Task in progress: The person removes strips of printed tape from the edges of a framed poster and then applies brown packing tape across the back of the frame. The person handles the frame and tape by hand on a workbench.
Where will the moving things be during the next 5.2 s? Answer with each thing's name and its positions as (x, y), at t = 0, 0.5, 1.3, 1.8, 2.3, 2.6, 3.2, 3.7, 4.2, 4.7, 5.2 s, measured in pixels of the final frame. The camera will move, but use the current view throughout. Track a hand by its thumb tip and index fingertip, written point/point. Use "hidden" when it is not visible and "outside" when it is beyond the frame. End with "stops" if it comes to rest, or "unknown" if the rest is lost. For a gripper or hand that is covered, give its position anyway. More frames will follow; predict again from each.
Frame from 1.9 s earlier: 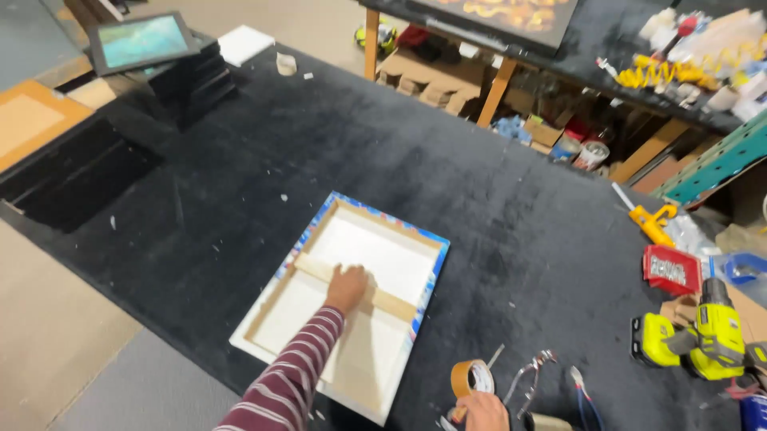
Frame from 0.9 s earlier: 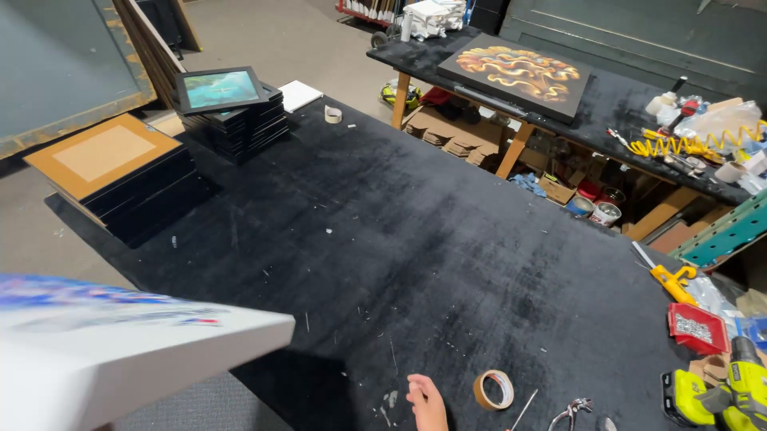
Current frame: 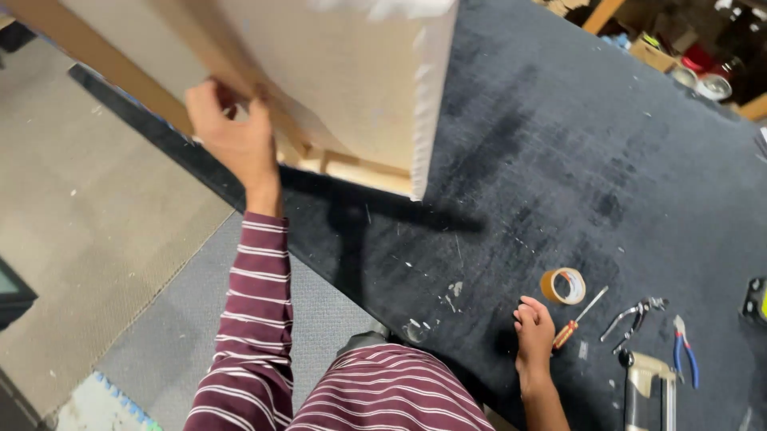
stretched canvas print on wooden frame: (282, 78) (401, 175) (410, 202) (410, 202) (410, 202) (411, 192) stops
brown packing tape roll: (563, 286) (563, 286) (563, 286) (563, 286) (563, 286) (564, 282) (497, 341) (442, 294) (393, 243) (387, 258) (398, 262)
small razor blade: (582, 350) (582, 350) (582, 350) (582, 350) (582, 350) (582, 350) (582, 350) (594, 347) (535, 265) stops
left hand: (260, 92)/(234, 88) (412, 177)/(403, 171) (415, 202)/(407, 195) (418, 220)/(404, 210) (423, 283)/(430, 261) (399, 276)/(409, 274) (493, 350)/(502, 320) (441, 297)/(435, 272) (390, 232)/(387, 225) (374, 236)/(375, 245) (374, 246)/(372, 239)
right hand: (523, 308)/(522, 297) (546, 295)/(551, 292) (457, 275)/(462, 267) (473, 272)/(472, 269) outside/(529, 426) (550, 312)/(565, 294) (533, 346)/(530, 333) (596, 355)/(596, 354) (472, 251)/(487, 233) (376, 280)/(389, 281) (389, 275)/(393, 273)

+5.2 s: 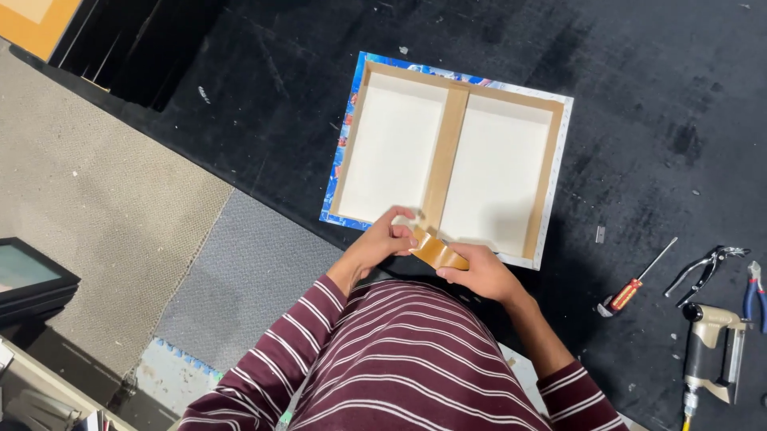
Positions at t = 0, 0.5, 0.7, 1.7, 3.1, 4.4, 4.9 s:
brown packing tape roll: (446, 255) (454, 255) (452, 255) (557, 259) (559, 263) (569, 261) (570, 258)
left hand: (418, 241)/(413, 231) (414, 251)/(411, 234) (412, 250)/(410, 243) (326, 212)/(321, 216) (325, 206)/(325, 211) (546, 259)/(561, 242) (540, 271)/(549, 246)
right hand: (439, 274)/(442, 269) (440, 271)/(449, 266) (441, 273)/(453, 268) (544, 269)/(571, 274) (544, 273)/(567, 276) (549, 267)/(561, 263) (549, 267)/(565, 268)

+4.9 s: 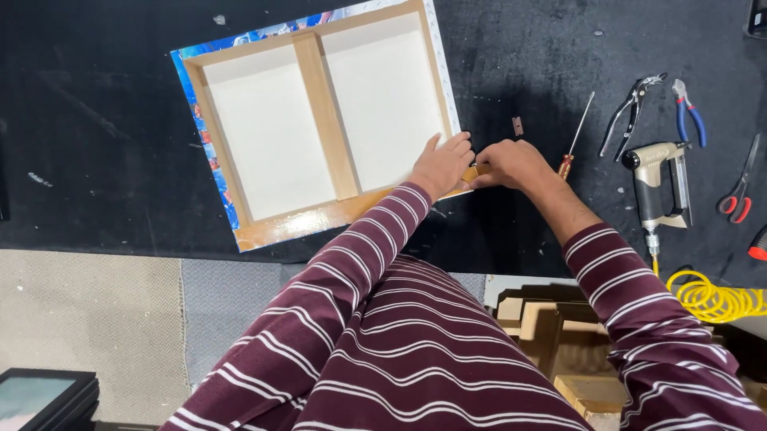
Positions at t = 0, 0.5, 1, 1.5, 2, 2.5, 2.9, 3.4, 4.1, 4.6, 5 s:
brown packing tape roll: (482, 174) (481, 174) (479, 171) (492, 173) (504, 175) stops
left hand: (470, 189)/(470, 159) (468, 188)/(470, 156) (469, 187)/(472, 154) (441, 148)/(462, 133) (325, 240)/(328, 211) (346, 252)/(357, 219) (352, 246)/(365, 219) (250, 276)/(268, 247) (255, 264)/(253, 259) (250, 250)/(242, 255) (256, 240)/(248, 240)
right hand: (472, 186)/(488, 180) (471, 184)/(484, 178) (469, 182)/(480, 175) (463, 176)/(458, 160) (372, 196)/(369, 193) (395, 245)/(376, 217) (392, 251)/(372, 215) (452, 238)/(434, 200) (513, 113)/(522, 105) unknown

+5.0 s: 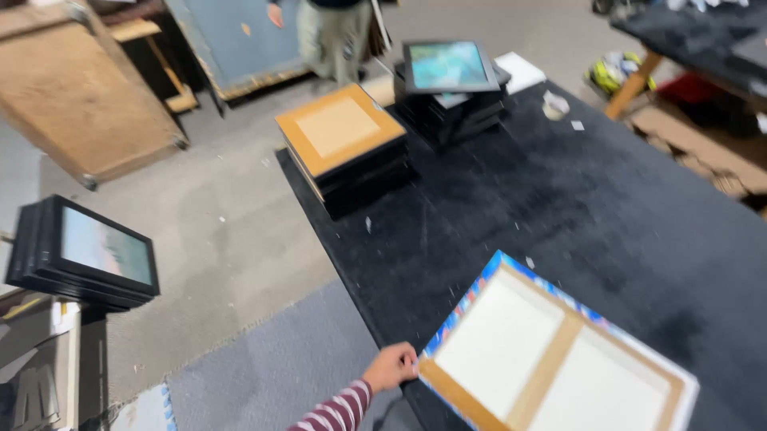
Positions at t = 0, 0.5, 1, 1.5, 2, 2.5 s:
left hand: (416, 370)/(414, 364) (416, 356)/(416, 356) (422, 352)/(415, 349) (369, 312)/(375, 312) (368, 316)/(375, 312) (362, 313)/(372, 311)

